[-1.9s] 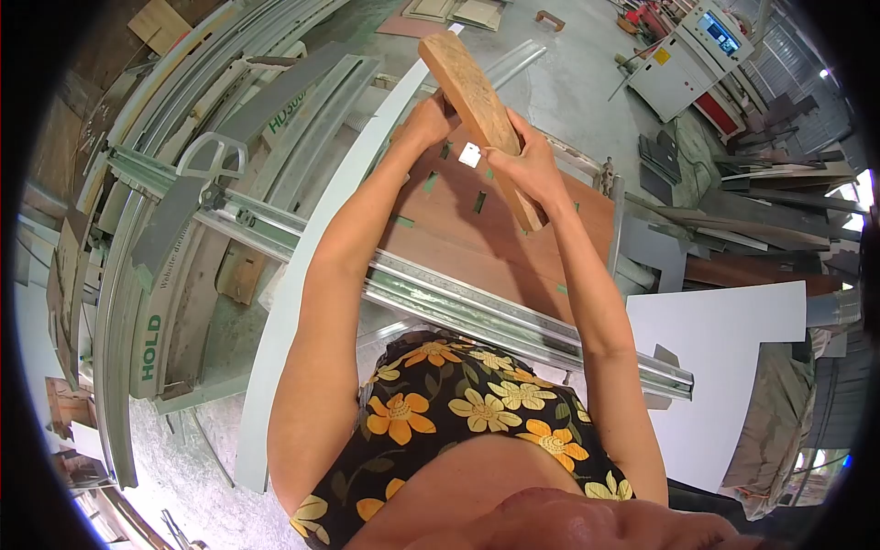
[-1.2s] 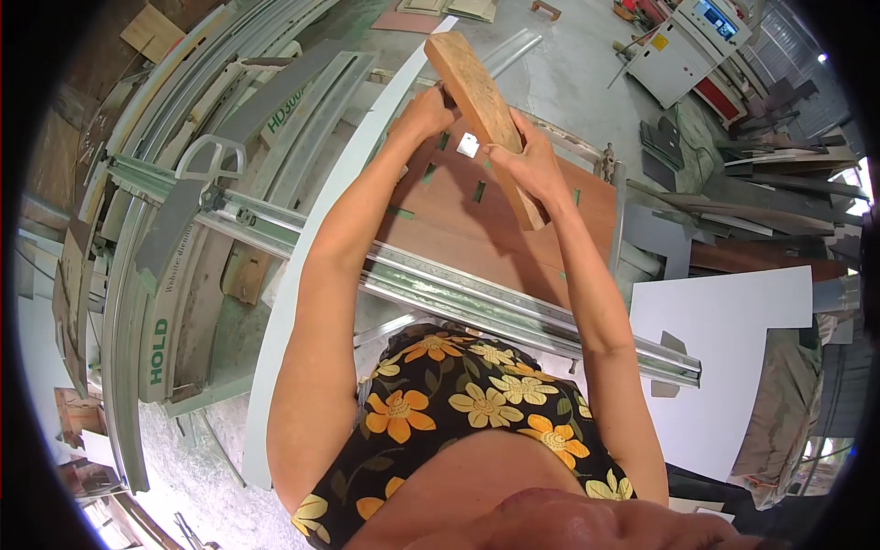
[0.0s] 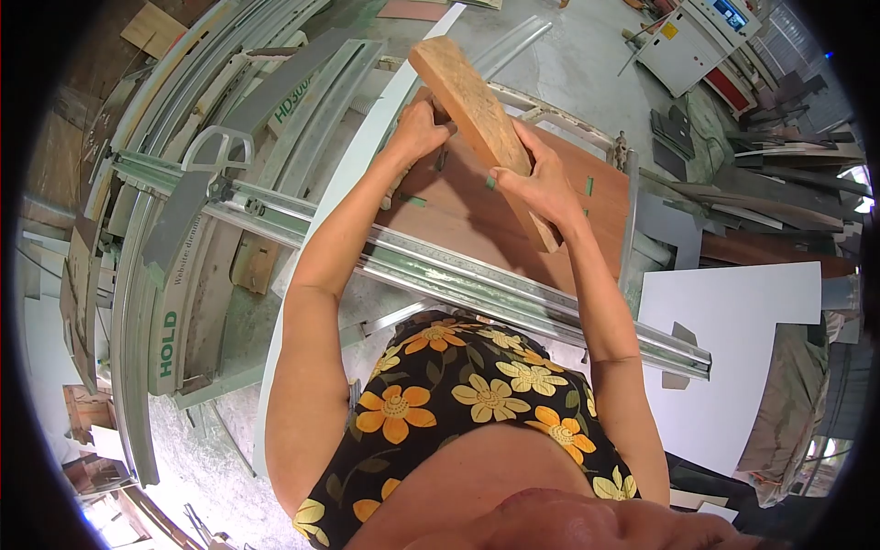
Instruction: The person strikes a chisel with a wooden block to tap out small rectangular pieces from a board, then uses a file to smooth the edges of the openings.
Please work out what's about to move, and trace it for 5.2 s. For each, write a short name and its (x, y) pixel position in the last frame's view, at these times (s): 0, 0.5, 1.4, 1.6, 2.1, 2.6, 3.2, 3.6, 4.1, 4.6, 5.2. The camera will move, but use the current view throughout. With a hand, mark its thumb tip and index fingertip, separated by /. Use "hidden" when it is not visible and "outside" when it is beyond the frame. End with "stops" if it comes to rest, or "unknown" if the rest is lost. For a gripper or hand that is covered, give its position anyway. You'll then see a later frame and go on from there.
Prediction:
long wooden block: (488, 132) (485, 134) (652, 193) (698, 235) (707, 291) (699, 298) (658, 285) (657, 285) (663, 285) (676, 292) (665, 334)
wooden-handled chisel: (439, 117) (437, 118) (492, 138) (541, 175) (601, 234) (620, 251) (623, 254) (619, 251) (620, 224) (631, 249) (627, 294)
left hand: (453, 125)/(443, 116) (454, 117)/(442, 111) (507, 147)/(505, 131) (555, 188)/(555, 174) (597, 247)/(609, 237) (615, 262)/(625, 256) (616, 268)/(615, 258) (613, 263)/(613, 253) (629, 233)/(628, 218) (633, 265)/(633, 243) (621, 310)/(640, 287)
right hand: (496, 174)/(504, 119) (494, 177)/(503, 121) (643, 246)/(667, 194) (676, 284)/(701, 243) (676, 335)/(699, 308) (670, 340)/(698, 311) (636, 336)/(667, 302) (634, 339)/(663, 301) (639, 339)/(669, 303) (642, 346)/(677, 312) (629, 377)/(667, 352)

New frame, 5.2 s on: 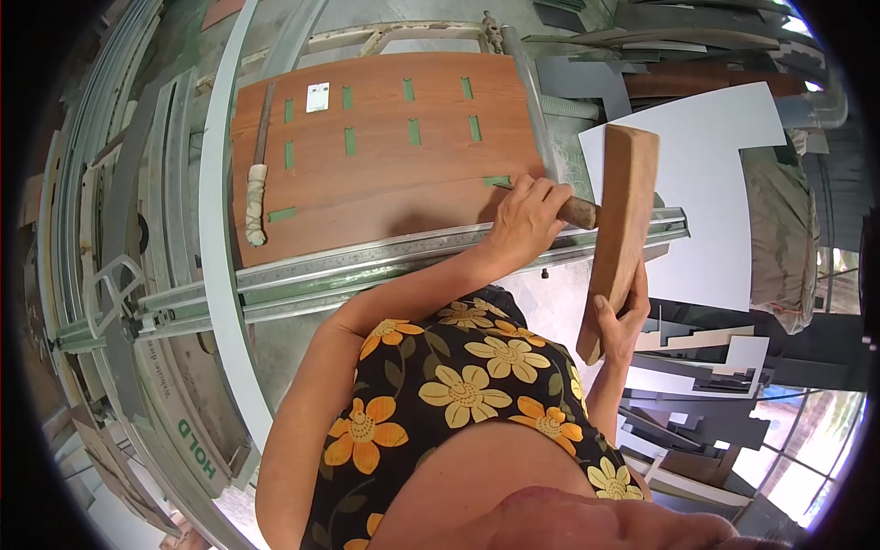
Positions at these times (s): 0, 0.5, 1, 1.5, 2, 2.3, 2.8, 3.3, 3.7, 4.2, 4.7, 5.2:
wooden-handled chisel: (557, 205) (551, 203) (541, 201) (543, 207) (554, 196) (553, 194) (553, 188) (548, 183) (541, 186) (543, 188) stops
left hand: (558, 224)/(569, 192) (559, 224)/(568, 191) (551, 222)/(560, 190) (551, 227)/(561, 197) (566, 217)/(575, 185) (568, 214)/(579, 182) (571, 207)/(576, 173) (566, 201)/(571, 166) (560, 204)/(567, 169) (558, 206)/(567, 172) (563, 215)/(571, 181) (563, 214)/(570, 179)
right hand: (596, 301)/(631, 251) (585, 307)/(626, 261) (586, 308)/(623, 257) (577, 310)/(613, 260) (585, 308)/(626, 261) (584, 303)/(622, 259) (583, 307)/(621, 260) (588, 301)/(623, 252) (583, 300)/(620, 249) (588, 304)/(624, 253) (589, 307)/(625, 256) (584, 298)/(619, 251)

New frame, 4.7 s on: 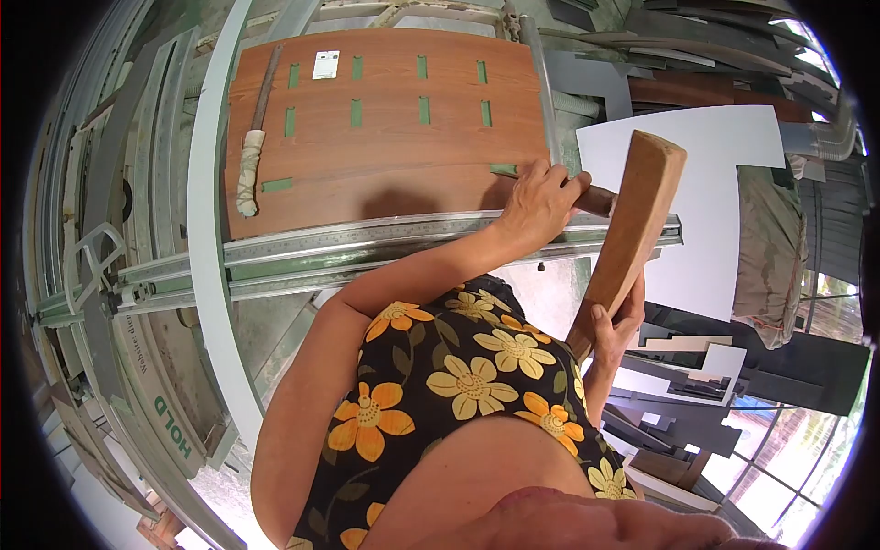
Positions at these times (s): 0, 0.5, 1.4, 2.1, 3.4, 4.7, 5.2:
long wooden block: (631, 234) (621, 228) (626, 236) (628, 232) (631, 232) (618, 232) (611, 232)
wooden-handled chisel: (561, 190) (559, 186) (567, 191) (565, 188) (565, 185) (557, 179) (548, 172)
left hand: (572, 211)/(585, 178) (572, 210)/(584, 176) (581, 213)/(593, 182) (577, 211)/(590, 178) (578, 208)/(591, 171) (571, 202)/(586, 165) (567, 191)/(576, 156)

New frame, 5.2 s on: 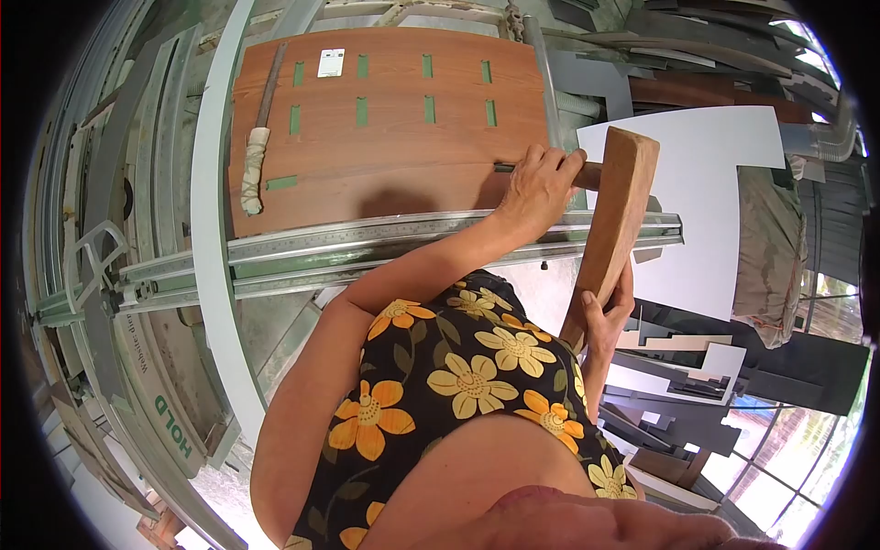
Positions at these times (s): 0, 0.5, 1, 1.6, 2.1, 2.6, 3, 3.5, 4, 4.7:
long wooden block: (615, 231) (620, 231) (630, 230) (632, 231) (627, 229) (637, 231) (633, 230) (629, 229) stops
wooden-handled chisel: (553, 172) (554, 180) (561, 181) (565, 187) (566, 185) (568, 186) (568, 182) (566, 183) (556, 174) (544, 133)
left hand: (571, 191)/(581, 155) (572, 199)/(583, 166) (573, 203)/(586, 167) (576, 209)/(590, 172) (579, 207)/(591, 172) (578, 208)/(591, 172) (578, 206)/(592, 171) (576, 205)/(589, 171) (572, 195)/(583, 158) (559, 148)/(550, 114)
right hand: (582, 295)/(619, 250) (588, 298)/(623, 252) (597, 297)/(630, 253) (599, 296)/(634, 253) stops

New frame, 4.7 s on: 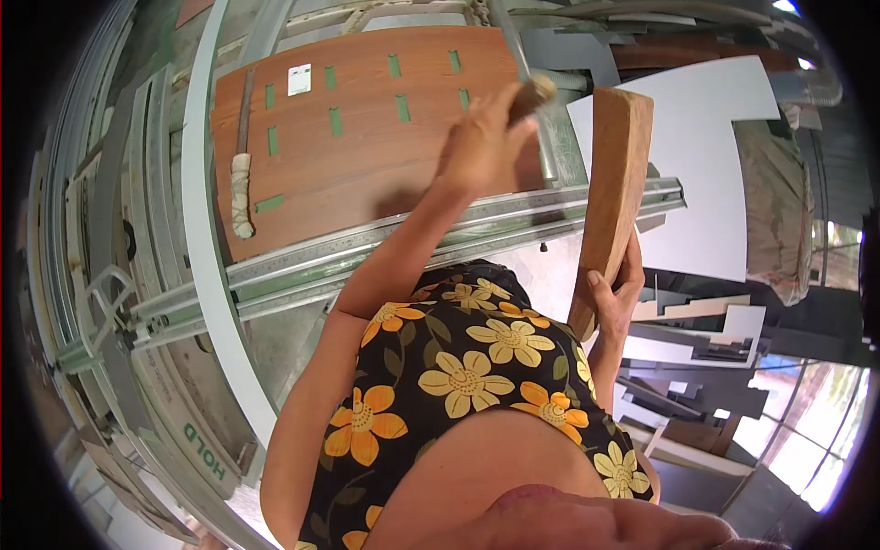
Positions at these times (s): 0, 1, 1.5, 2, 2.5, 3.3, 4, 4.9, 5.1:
long wooden block: (612, 199) (580, 184) (581, 171) (563, 165) (574, 160) (578, 167) (576, 172) (574, 162) (564, 163)
wooden-handled chisel: (516, 113) (519, 113) (516, 121) (501, 123) (507, 115) (513, 121) (514, 127) (503, 114) (499, 117)
left hand: (533, 126)/(518, 92) (531, 122)/(524, 102) (528, 124)/(523, 101) (517, 120)/(515, 97) (523, 123)/(516, 101) (531, 126)/(528, 106) (534, 135)/(532, 114) (521, 125)/(515, 101) (515, 127)/(514, 104)
right hand: (590, 275)/(621, 219) (574, 261)/(598, 203) (576, 253)/(604, 188) (566, 249)/(588, 182) (572, 247)/(600, 180) (575, 239)/(601, 175) (574, 247)/(600, 184) (572, 248)/(600, 180) (564, 243)/(591, 178)

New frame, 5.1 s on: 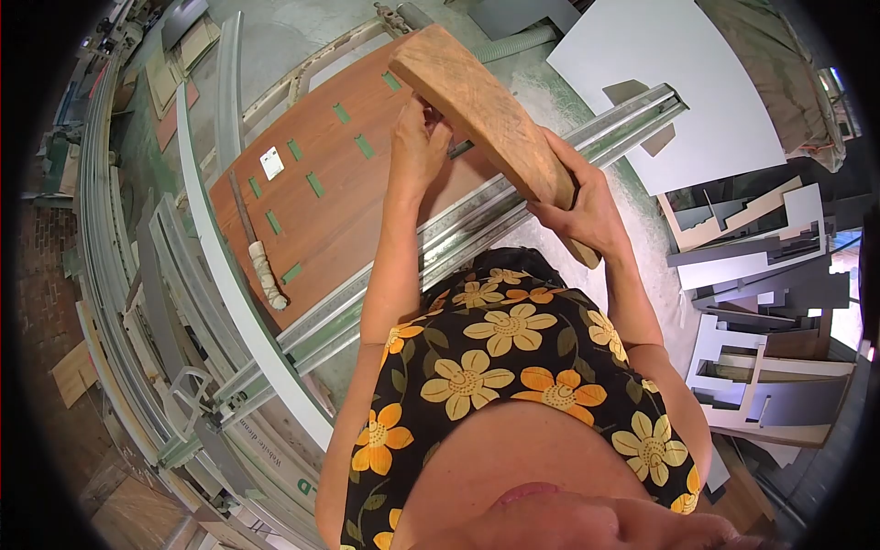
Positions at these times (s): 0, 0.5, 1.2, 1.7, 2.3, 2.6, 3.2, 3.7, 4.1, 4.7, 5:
long wooden block: (499, 132) (510, 124) (519, 131) (510, 137) (490, 139) (499, 130) (506, 134) stops
wooden-handled chisel: (433, 117) (445, 114) (452, 118) (449, 123) (436, 130) (431, 114) (438, 118) (454, 123) (455, 126) (453, 125) (443, 119)
left hand: (451, 118)/(442, 98) (459, 114)/(448, 94) (469, 120)/(458, 96) (466, 121)/(458, 100) (449, 119)/(442, 100) (447, 115)/(438, 93) (455, 117)/(446, 94) (471, 123)/(462, 103) (471, 127)/(461, 106) (471, 124)/(467, 105) (462, 119)/(453, 100)
right hand: (535, 210)/(537, 131) (543, 207)/(545, 127) (550, 214)/(551, 133) (544, 217)/(545, 139) (531, 220)/(530, 139) (541, 218)/(539, 134) (542, 214)/(541, 134) (547, 216)/(548, 136) stops

